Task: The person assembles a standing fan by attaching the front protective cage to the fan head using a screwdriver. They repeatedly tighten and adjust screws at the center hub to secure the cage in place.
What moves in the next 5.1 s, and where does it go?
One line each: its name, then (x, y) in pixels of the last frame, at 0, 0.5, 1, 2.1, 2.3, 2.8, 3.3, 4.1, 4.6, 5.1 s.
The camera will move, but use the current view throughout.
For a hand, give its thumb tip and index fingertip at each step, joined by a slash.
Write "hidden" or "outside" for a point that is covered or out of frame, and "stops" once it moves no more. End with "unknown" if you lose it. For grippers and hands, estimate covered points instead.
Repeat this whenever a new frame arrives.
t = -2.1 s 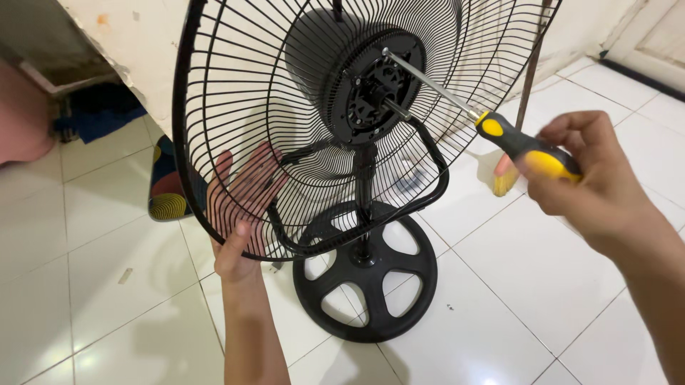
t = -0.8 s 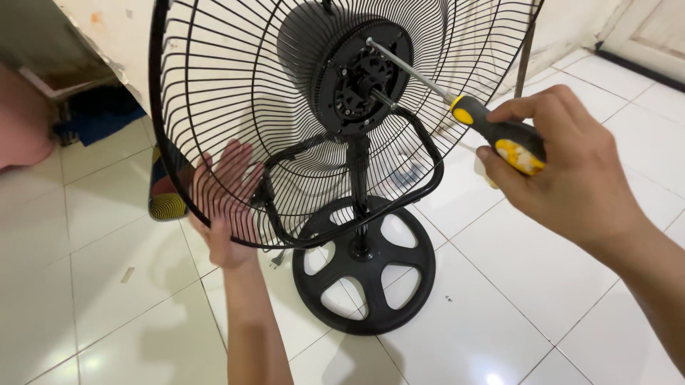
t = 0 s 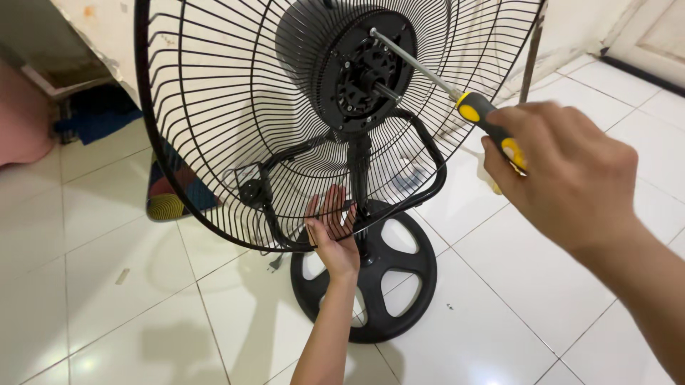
yellow and black screwdriver: (469, 106) (476, 96) (470, 93) (476, 92) (482, 86) (467, 96) (458, 96) (478, 91) (444, 117) (459, 94)
black wire fan cage: (359, 75) (358, 74) (358, 74) (356, 73) (353, 73) (352, 71) (352, 74) (354, 74) (346, 77) (343, 79)
small silver screw: (374, 32) (372, 32) (369, 31) (365, 27) (363, 25) (359, 25) (360, 25) (364, 31) (358, 34) (353, 37)
left hand: (305, 220)/(314, 196) (308, 221)/(316, 197) (310, 219)/(320, 198) (310, 215)/(317, 193) (306, 216)/(314, 195) (305, 213)/(315, 194) (305, 215)/(315, 197) (316, 219)/(315, 201) (338, 211)/(326, 194) (340, 213)/(331, 196)
right hand: (496, 134)/(504, 114) (509, 130)/(516, 100) (496, 116)/(502, 90) (502, 129)/(514, 88) (515, 133)/(543, 79) (508, 116)/(495, 92) (495, 150)/(502, 115) (525, 145)/(546, 91) (503, 146)/(468, 129) (499, 108)/(490, 99)

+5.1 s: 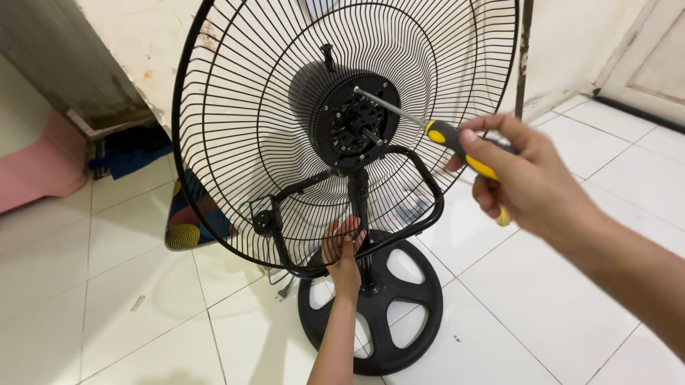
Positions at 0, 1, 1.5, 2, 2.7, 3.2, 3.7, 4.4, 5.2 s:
yellow and black screwdriver: (436, 130) (426, 136) (441, 139) (426, 141) (427, 146) (427, 146) (427, 153) (426, 151) (436, 154)
black wire fan cage: (353, 122) (361, 120) (361, 124) (351, 125) (358, 124) (361, 122) (361, 114) (366, 131) (366, 123)
small silver screw: (356, 90) (360, 87) (361, 92) (359, 91) (362, 96) (367, 91) (372, 87) (374, 100) (373, 96)
left hand: (347, 236)/(339, 220) (349, 236)/(340, 220) (346, 242)/(334, 226) (312, 223)/(265, 211) (318, 94)/(330, 82) (297, 91)/(320, 70) (346, 23)/outside outside outside
right hand: (463, 141)/(461, 135) (454, 170)/(432, 137) (465, 171)/(468, 139) (448, 160)/(441, 137) (470, 155)/(435, 138) (464, 172)/(442, 146) (454, 181)/(439, 155) (455, 187)/(436, 149) (449, 166)/(448, 152)

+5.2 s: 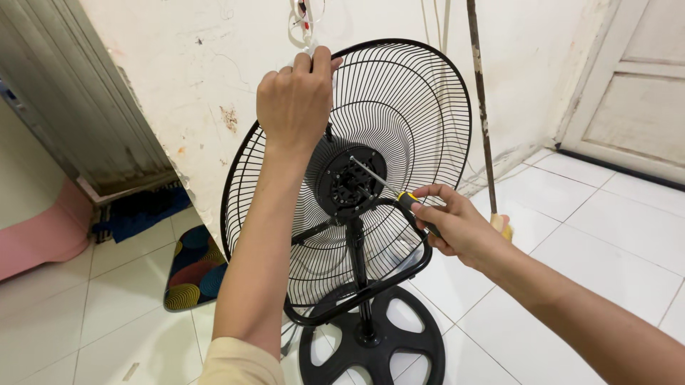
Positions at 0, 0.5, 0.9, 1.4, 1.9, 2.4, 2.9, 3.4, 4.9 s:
yellow and black screwdriver: (405, 199) (406, 202) (414, 198) (452, 225) (501, 240) (509, 318) (501, 378) outside (400, 326)
black wire fan cage: (350, 180) (353, 176) (349, 179) (346, 182) (357, 197) stops
small silver screw: outside outside outside outside outside outside outside outside (430, 299)
right hand: (415, 208)/(415, 197) (423, 208)/(419, 199) (425, 204)/(427, 194) (462, 220)/(443, 221) (506, 262)/(495, 254) (499, 339)/(508, 341) outside outside (434, 305)/(432, 297)

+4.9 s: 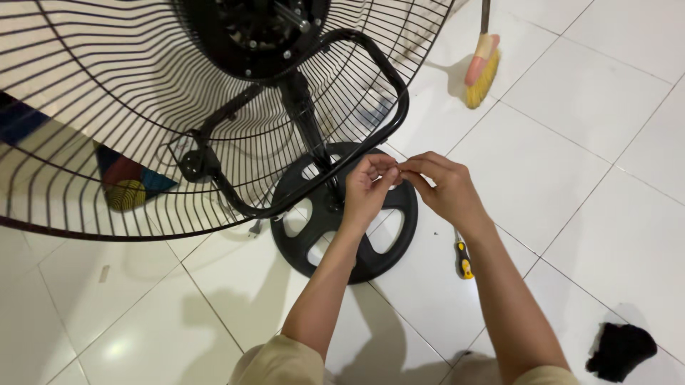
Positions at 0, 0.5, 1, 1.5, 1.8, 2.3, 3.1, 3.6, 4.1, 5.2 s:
black wire fan cage: (246, 37) (246, 37) (246, 37) (246, 37) (246, 37) (246, 37) outside outside outside (246, 9)
small silver screw: (398, 167) (342, 157) (291, 149) (298, 130) (284, 119) (246, 46) (227, 44) (228, 41) (227, 44) (215, 34)
left hand: (395, 169)/(393, 161) (337, 156)/(334, 149) (283, 146)/(279, 135) (288, 132)/(285, 115) (277, 122)/(270, 106) (153, 217)/(37, 249) (97, 186)/(33, 169) (92, 190)/(34, 167) (95, 194)/(36, 174) (366, 204)/(381, 184)
right hand: (404, 173)/(401, 164) (345, 162)/(345, 151) (294, 153)/(291, 140) (296, 137)/(293, 120) (285, 125)/(282, 112) (245, 56)/(244, 43) (215, 47)/(219, 36) (217, 48)/(216, 38) (206, 49)/(215, 39) (425, 207)/(439, 192)

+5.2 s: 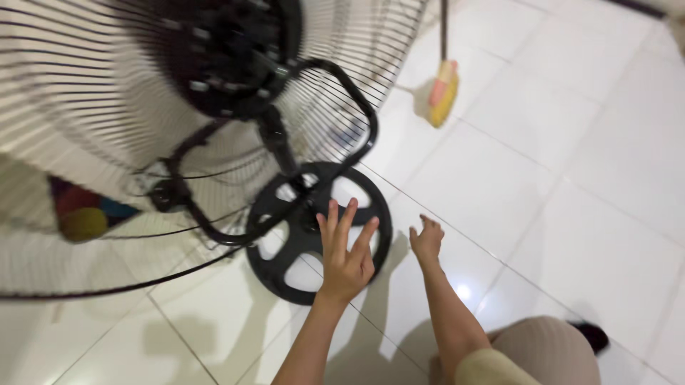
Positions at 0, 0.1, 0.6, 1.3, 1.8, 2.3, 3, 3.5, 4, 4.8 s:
yellow and black screwdriver: (425, 256) (425, 256) (438, 233) (277, 262) (160, 337) (151, 348) (144, 353) outside (197, 292) (137, 347)
black wire fan cage: (225, 53) (225, 53) (225, 53) (201, 52) (201, 61) (187, 64) (172, 64) (166, 64) (165, 70) (165, 70)
small silver screw: (199, 86) (199, 86) (199, 86) (199, 86) (208, 95) (209, 97) (207, 98) (201, 99) (195, 100) (189, 102)
left hand: (360, 239)/(375, 220) (374, 234)/(388, 216) (380, 228)/(385, 217) (115, 275)/outside (54, 274)/outside (53, 276)/outside (42, 279)/(4, 251) (43, 279)/outside (262, 235)/(252, 197) (279, 212)/(297, 192)
right hand: (411, 228)/(422, 213) (416, 252)/(432, 236) (431, 243)/(443, 235) (372, 220)/(382, 206) (344, 218)/(348, 206) (343, 220)/(347, 210) (363, 225)/(379, 188) (363, 231)/(382, 187) (392, 175)/(353, 189) (312, 278)/(343, 232)

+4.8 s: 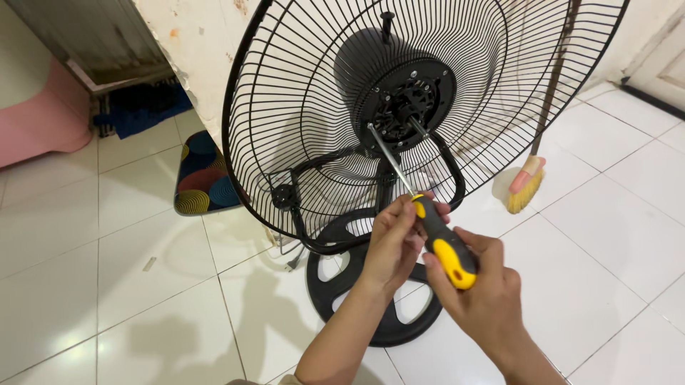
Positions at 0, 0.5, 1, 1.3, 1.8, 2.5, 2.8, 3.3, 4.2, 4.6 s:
yellow and black screwdriver: (421, 203) (414, 199) (419, 196) (415, 197) (418, 199) (416, 194) (416, 194) (412, 193) (410, 188) (417, 193)
left hand: (414, 208)/(428, 200) (407, 200)/(417, 202) (418, 204)/(428, 195) (408, 202)/(423, 198) (412, 201)/(422, 199) (408, 202)/(427, 189) (416, 202)/(427, 190) (406, 200)/(426, 188) (406, 199)/(422, 184) (413, 201)/(420, 198)
right hand: (428, 259)/(462, 232) (421, 259)/(452, 234) (426, 260)/(459, 229) (424, 250)/(456, 235) (422, 251)/(456, 231) (428, 246)/(450, 224) (426, 242)/(457, 211) (423, 242)/(449, 216) (422, 249)/(437, 212) (417, 251)/(442, 215)

